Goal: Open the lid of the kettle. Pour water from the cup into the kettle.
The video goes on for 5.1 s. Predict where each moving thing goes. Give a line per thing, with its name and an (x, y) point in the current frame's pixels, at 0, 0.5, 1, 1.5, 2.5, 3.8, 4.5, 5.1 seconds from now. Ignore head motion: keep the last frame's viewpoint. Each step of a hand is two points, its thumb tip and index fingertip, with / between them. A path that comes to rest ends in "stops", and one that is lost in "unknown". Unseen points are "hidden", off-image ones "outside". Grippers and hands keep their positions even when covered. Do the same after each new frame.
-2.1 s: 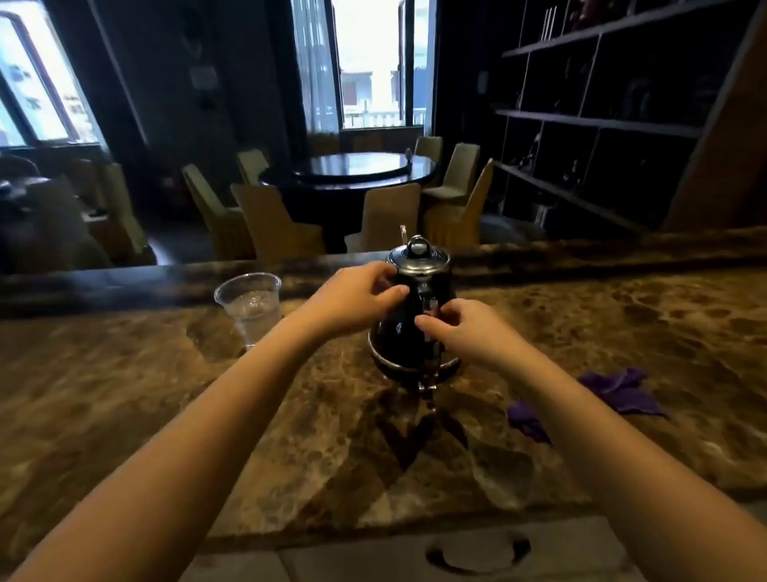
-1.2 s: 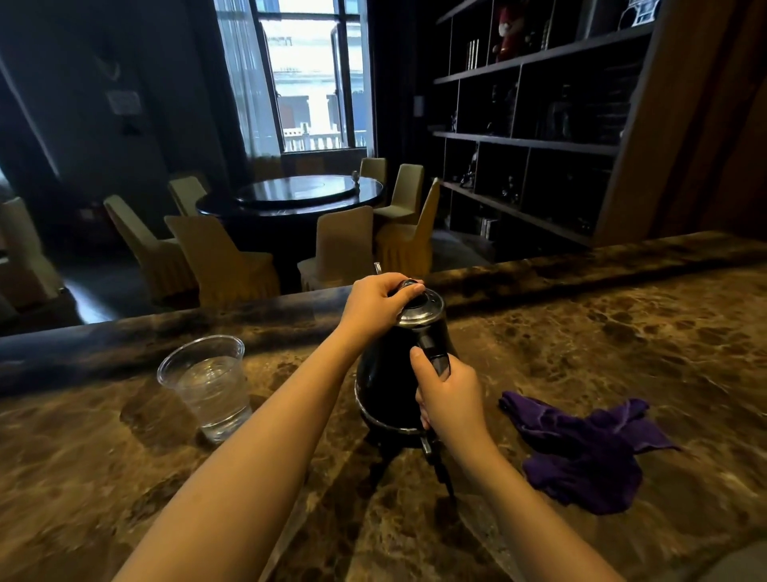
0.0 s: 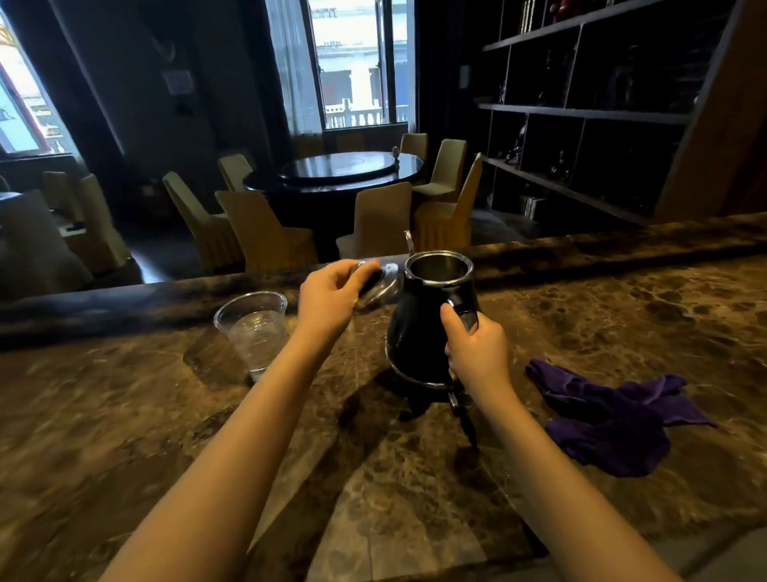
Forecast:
black gooseneck kettle: (431, 324) (430, 330) (429, 329) (418, 324) (415, 317) (422, 317) stops
round metal kettle lid: (376, 284) (324, 433) (310, 431) stops
clear plastic cup: (256, 332) (256, 332) (256, 332) (260, 331) (366, 251) (379, 237) (387, 231) (407, 235)
left hand: (373, 264)/(377, 268) (326, 415)/(327, 397) (273, 378)/(278, 367) (289, 347)/(248, 323) (384, 274)/(366, 227) (378, 272)/(380, 212) (377, 267)/(392, 202) (388, 254)/(420, 197)

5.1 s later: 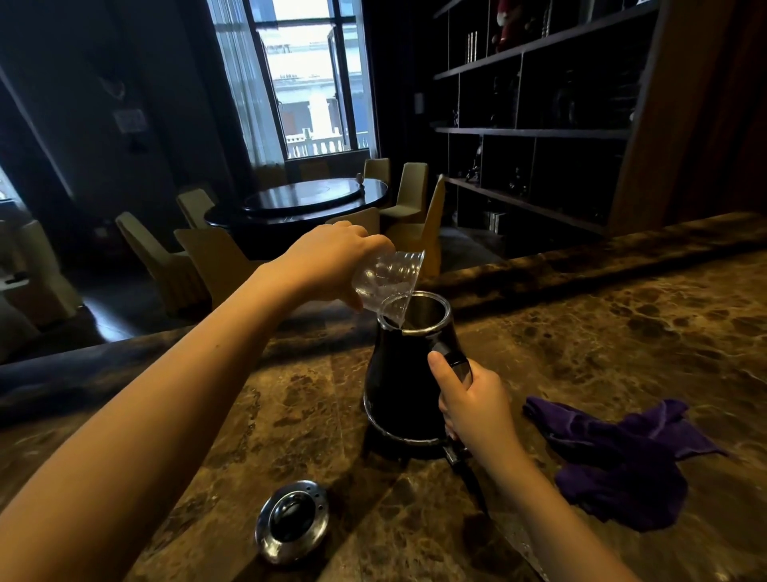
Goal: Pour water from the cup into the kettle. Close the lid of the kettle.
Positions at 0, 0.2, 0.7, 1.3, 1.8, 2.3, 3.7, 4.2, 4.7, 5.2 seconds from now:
black gooseneck kettle: (411, 376) (412, 376) (414, 374) (414, 377) (417, 378) (428, 382) (438, 380) (443, 380) stops
round metal kettle lid: (291, 521) (291, 521) (291, 521) (291, 521) (291, 521) (307, 518) (418, 303) (418, 308) (411, 306) (411, 306)
clear plastic cup: (385, 282) (387, 282) (349, 294) (260, 388) (244, 407) (262, 409) stops
left hand: (365, 303)/(393, 238) (363, 301)/(396, 238) (353, 333)/(349, 269) (286, 403)/(241, 372) (278, 431)/(232, 405) (298, 508)/(298, 478) (421, 284)/(420, 276) (423, 288)/(416, 276) (438, 293)/(420, 254) (454, 375)/(449, 369)
right hand: (429, 355)/(441, 393) (429, 356)/(442, 393) (429, 353)/(444, 393) (432, 355)/(441, 393) (430, 355)/(438, 390) (432, 353)/(439, 393) (435, 352)/(436, 386) (434, 353)/(438, 384) (432, 369)/(430, 381) (571, 450)/(561, 414)

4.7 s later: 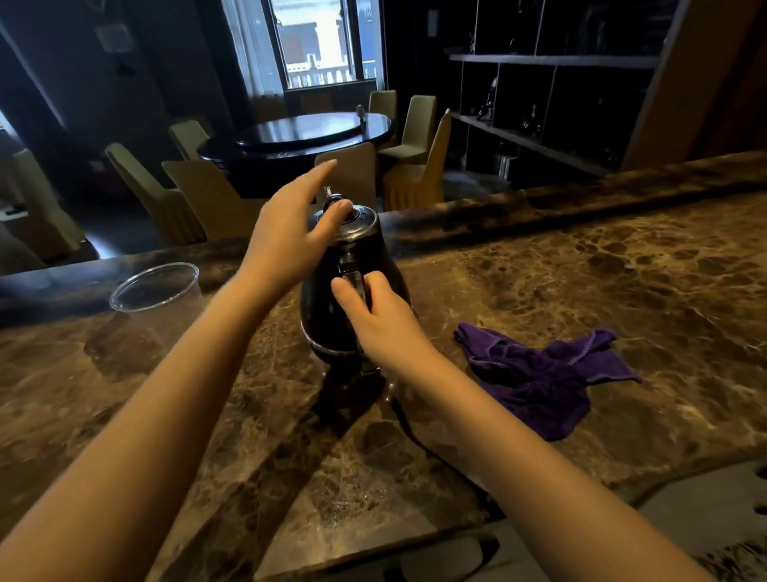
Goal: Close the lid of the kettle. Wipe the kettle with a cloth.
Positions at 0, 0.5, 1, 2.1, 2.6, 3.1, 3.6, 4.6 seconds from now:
black gooseneck kettle: (354, 290) (352, 291) (346, 295) (336, 291) (340, 292) (347, 294) (358, 293) (368, 289)
purple cloth: (541, 376) (534, 375) (527, 382) (372, 315) (406, 350) (428, 355) (403, 271) (426, 384)
left hand: (347, 202)/(334, 160) (358, 287)/(360, 284) (315, 254)/(342, 287) (269, 260)/(281, 295) (273, 256)/(279, 295) (269, 248)/(278, 275) (294, 225)/(288, 254) (307, 225)/(308, 252)
right hand: (334, 279)/(340, 295) (486, 370)/(487, 339) (471, 357)/(482, 353) (312, 335)/(309, 324) (359, 383)/(357, 379) (438, 363)/(426, 335) (411, 275)/(417, 224) (426, 406)/(420, 332)

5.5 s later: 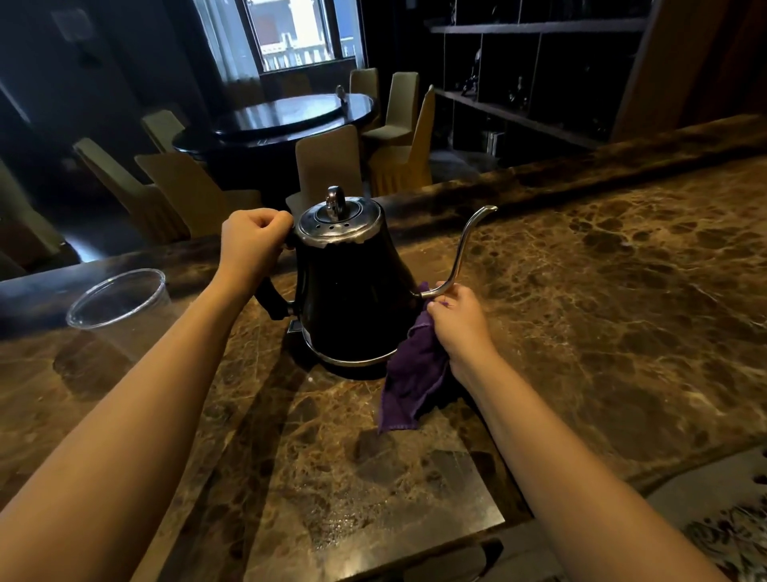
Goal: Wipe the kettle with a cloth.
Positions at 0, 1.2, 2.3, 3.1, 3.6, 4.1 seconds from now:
black gooseneck kettle: (352, 288) (359, 300) (320, 288) (320, 293) (323, 294) (327, 288)
purple cloth: (416, 362) (532, 354) (388, 271) (492, 324) (381, 277) (374, 341)
left hand: (287, 221)/(284, 245) (363, 197)/(344, 199) (293, 204)/(317, 197) (297, 213)/(319, 214) (334, 207)/(329, 200) (332, 209)/(334, 201)
right hand: (431, 306)/(433, 289) (568, 279)/(547, 256) (377, 298)/(381, 236) (488, 340)/(472, 307) (369, 285)/(373, 239) (380, 372)/(356, 346)

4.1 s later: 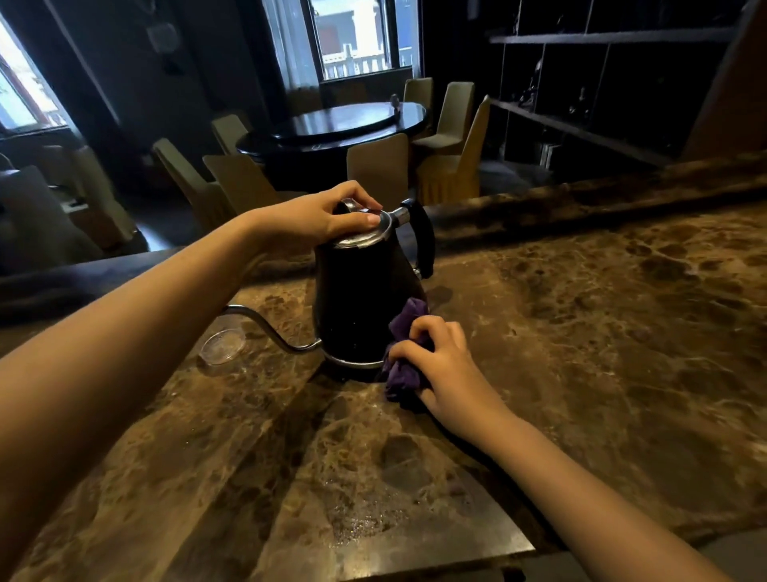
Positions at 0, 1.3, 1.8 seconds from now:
purple cloth: (409, 349) (428, 277) (407, 344)
right hand: (412, 380)/(391, 352) (426, 271)/(423, 246) (396, 356)/(415, 328)

